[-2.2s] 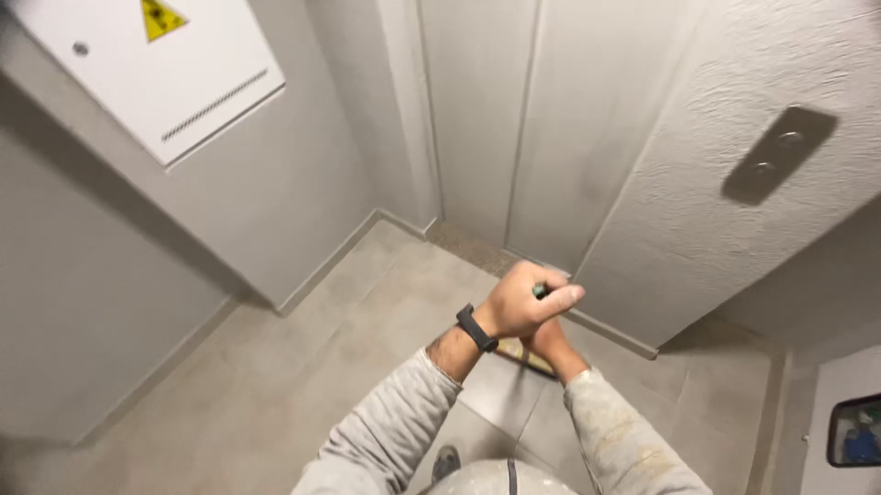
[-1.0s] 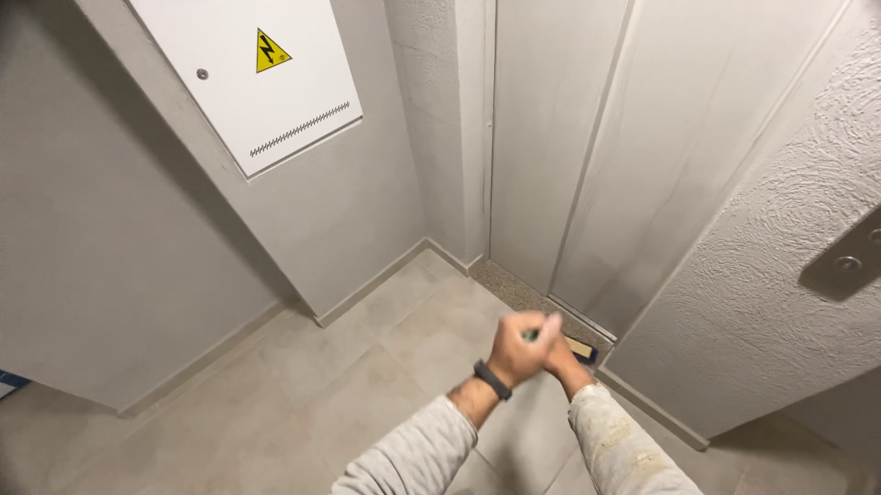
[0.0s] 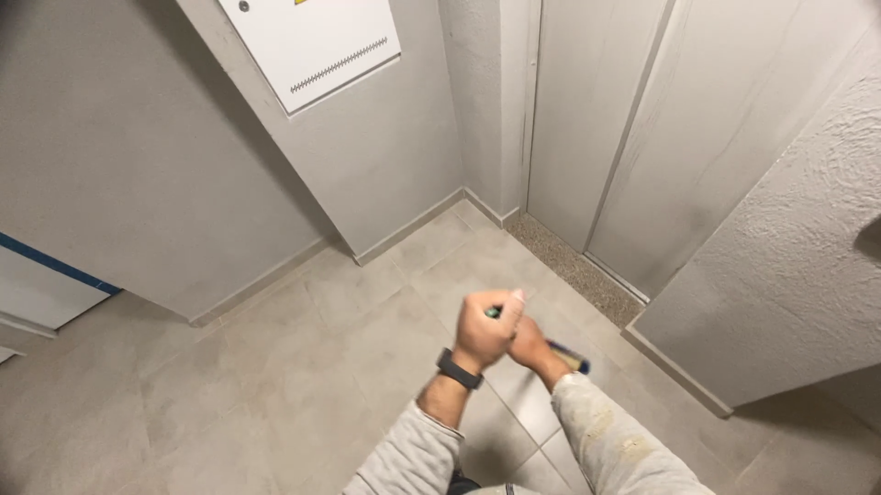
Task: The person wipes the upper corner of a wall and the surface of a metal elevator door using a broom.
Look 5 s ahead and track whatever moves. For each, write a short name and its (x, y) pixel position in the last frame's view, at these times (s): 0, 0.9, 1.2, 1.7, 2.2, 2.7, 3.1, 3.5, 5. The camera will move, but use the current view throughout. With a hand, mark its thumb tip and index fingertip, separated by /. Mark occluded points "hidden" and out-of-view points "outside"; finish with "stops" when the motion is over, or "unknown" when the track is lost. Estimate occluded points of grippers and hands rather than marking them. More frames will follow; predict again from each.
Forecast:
wooden-handled broom with red and blue bristles: (520, 336) (420, 274) (404, 239) (355, 274) (390, 243) (350, 237) (430, 224) (384, 207) (295, 271)
left hand: (521, 293)/(511, 323) (410, 202)/(404, 227) (372, 176)/(370, 210) (367, 184)/(358, 209) (356, 201)/(350, 227) (333, 148)/(321, 185) (407, 173)/(400, 200) (379, 118)/(367, 154) (274, 277)/(265, 281)
right hand: (498, 322)/(498, 313) (421, 276)/(419, 273) (414, 248)/(420, 253) (360, 265)/(364, 257) (399, 248)/(403, 248) (354, 241)/(354, 239) (432, 235)/(442, 235) (382, 221)/(380, 222) (302, 278)/(302, 274)

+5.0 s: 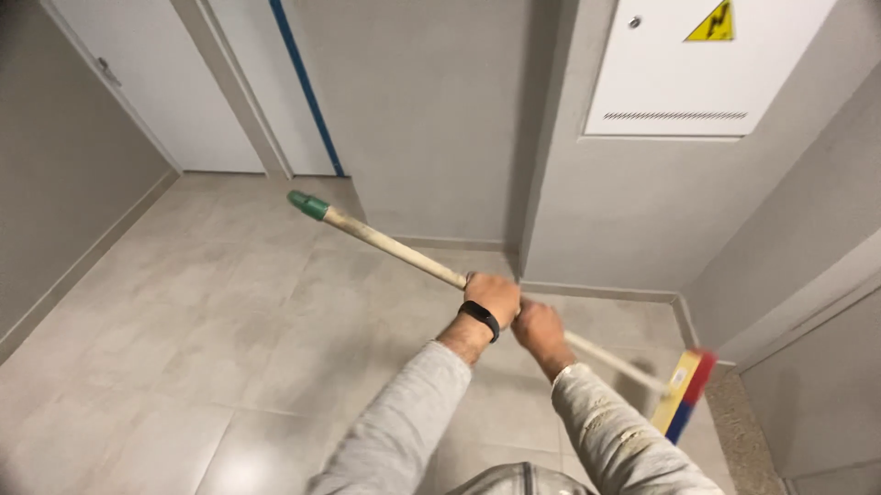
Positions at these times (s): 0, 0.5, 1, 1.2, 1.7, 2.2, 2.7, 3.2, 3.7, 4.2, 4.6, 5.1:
wooden-handled broom with red and blue bristles: (520, 305) (528, 295) (685, 267) (741, 287) outside outside (774, 322) outside (754, 322) (849, 243) (764, 314) (837, 312)
left hand: (507, 304)/(497, 301) (459, 322)/(450, 323) (563, 323)/(549, 325) (603, 358)/(600, 356) (745, 326)/(754, 296) (795, 316)/(803, 283) (665, 360)/(672, 337) (739, 325)/(744, 297) (663, 361)/(660, 347) (737, 310)/(729, 290) (680, 356)/(674, 353) (711, 360)/(726, 329)
right hand: (517, 311)/(518, 305) (507, 291)/(517, 293) (690, 257)/(712, 254) (724, 287)/(731, 278) outside outside (760, 323)/(770, 317) (872, 252)/outside (736, 322)/(780, 317) (836, 250)/outside (742, 318)/(778, 311) (804, 309)/(878, 309)

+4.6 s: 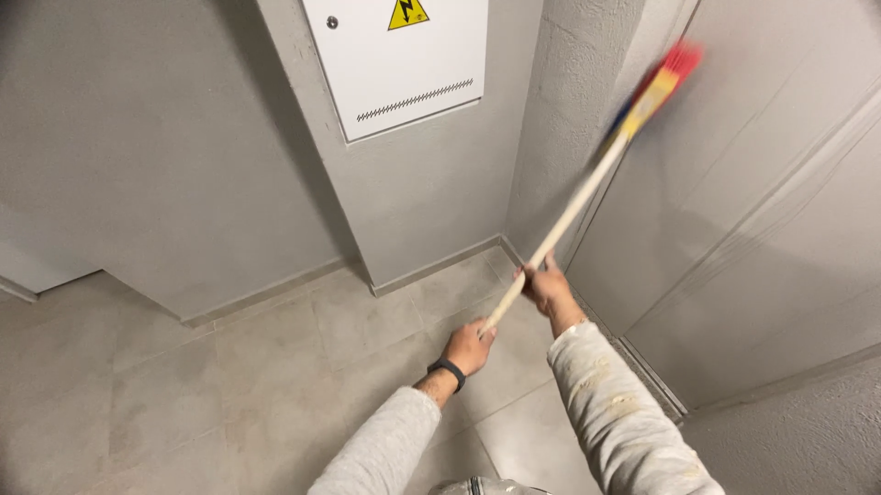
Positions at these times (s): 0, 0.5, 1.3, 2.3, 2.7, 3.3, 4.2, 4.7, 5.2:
wooden-handled broom with red and blue bristles: (537, 258) (572, 243) (569, 315) (640, 337) (739, 274) (629, 370) (660, 389) (798, 337) (735, 404)
left hand: (495, 329)/(491, 326) (513, 325)/(512, 292) (478, 369)/(494, 350) (550, 391)/(569, 362) (640, 344)/(659, 309) (542, 405)/(560, 381) (567, 411)/(573, 405) (628, 387)/(597, 395) (607, 445)/(582, 452)
right hand: (525, 268)/(547, 247) (552, 251)/(595, 227) (538, 324)/(567, 313) (609, 342)/(643, 333) (720, 278)/(770, 259) (598, 370)/(615, 364) (637, 381)/(640, 383) (802, 335)/(801, 319) (722, 398)/(715, 395)

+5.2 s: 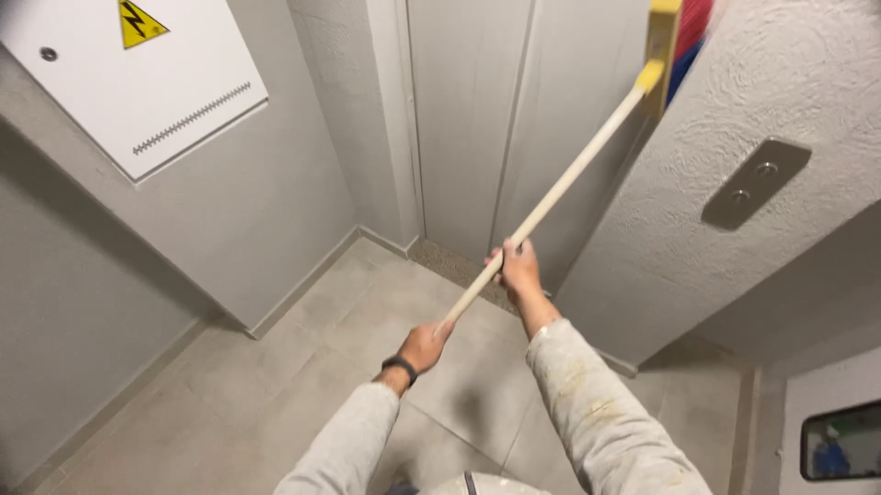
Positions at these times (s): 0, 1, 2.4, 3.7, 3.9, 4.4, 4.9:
wooden-handled broom with red and blue bristles: (516, 241) (480, 284) (457, 281) (441, 233) (453, 237) (459, 264) (437, 321)
left hand: (451, 319)/(443, 337) (414, 349)/(403, 361) (403, 331)/(395, 340) (398, 298)/(393, 308) (412, 296)/(410, 304) (417, 309)/(410, 322) (401, 361)/(392, 379)
right hand: (507, 241)/(506, 242) (473, 285)/(472, 284) (450, 285)/(457, 276) (427, 234)/(455, 211) (442, 237)/(472, 216) (450, 272)/(472, 254) (431, 328)/(434, 331)

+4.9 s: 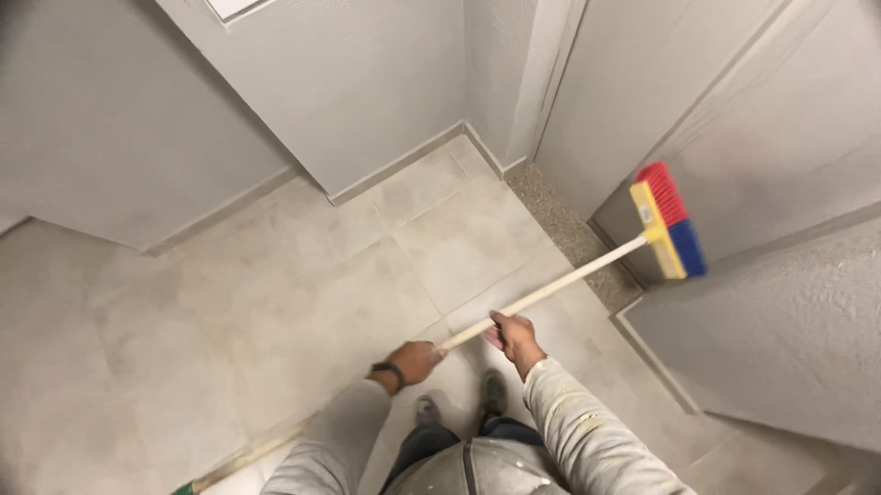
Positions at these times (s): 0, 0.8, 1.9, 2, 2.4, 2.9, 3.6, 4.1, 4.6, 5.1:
wooden-handled broom with red and blue bristles: (501, 315) (547, 185) (486, 176) (486, 171) (469, 195) (461, 168) (461, 171) (469, 227) (467, 217) (471, 245)
left hand: (446, 349)/(432, 357) (478, 280)/(468, 281) (422, 302)/(411, 303) (426, 299)/(415, 302) (411, 300)/(406, 305) (414, 267)/(410, 270) (421, 267)/(415, 268) (429, 295)/(424, 298) (432, 286)/(428, 289) (440, 300)/(434, 310)
right hand: (492, 313)/(493, 316) (531, 198)/(525, 179) (462, 198)/(463, 197) (462, 198)/(461, 196) (456, 217)/(465, 197) (448, 172)/(462, 147) (457, 169)/(453, 173) (467, 226)/(463, 231) (464, 218)/(463, 213) (468, 242)/(466, 241)

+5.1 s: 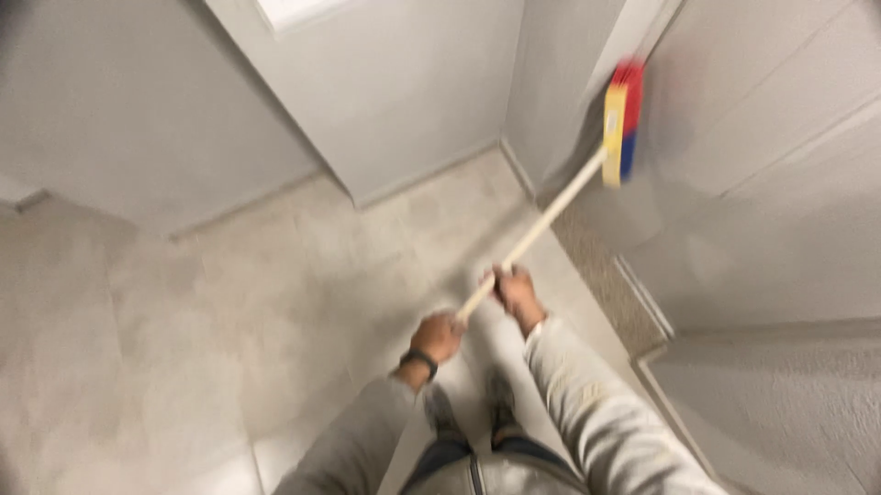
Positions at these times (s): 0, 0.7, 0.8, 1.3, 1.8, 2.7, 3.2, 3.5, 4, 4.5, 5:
wooden-handled broom with red and blue bristles: (501, 269) (541, 198) (534, 210) (488, 239) (510, 243) (436, 214) (446, 184) (457, 162) (497, 196) (493, 189) (434, 171)
left hand: (464, 323)/(456, 332) (477, 263)/(469, 273) (471, 265)/(461, 279) (423, 285)/(418, 286) (456, 278)/(443, 280) (314, 180)/(330, 209) (316, 154)/(309, 175) (185, 108)/(231, 174) (418, 193)/(426, 225) (356, 196)/(358, 227) outside/(21, 226)
right hand: (497, 266)/(495, 264) (534, 194)/(533, 198) (526, 202)/(528, 208) (483, 231)/(482, 233) (517, 229)/(511, 232) (502, 206)/(483, 216) (475, 190)/(474, 180) (470, 152)/(475, 157) (497, 182)/(516, 190) (506, 160)/(519, 179) (456, 142)/(475, 160)

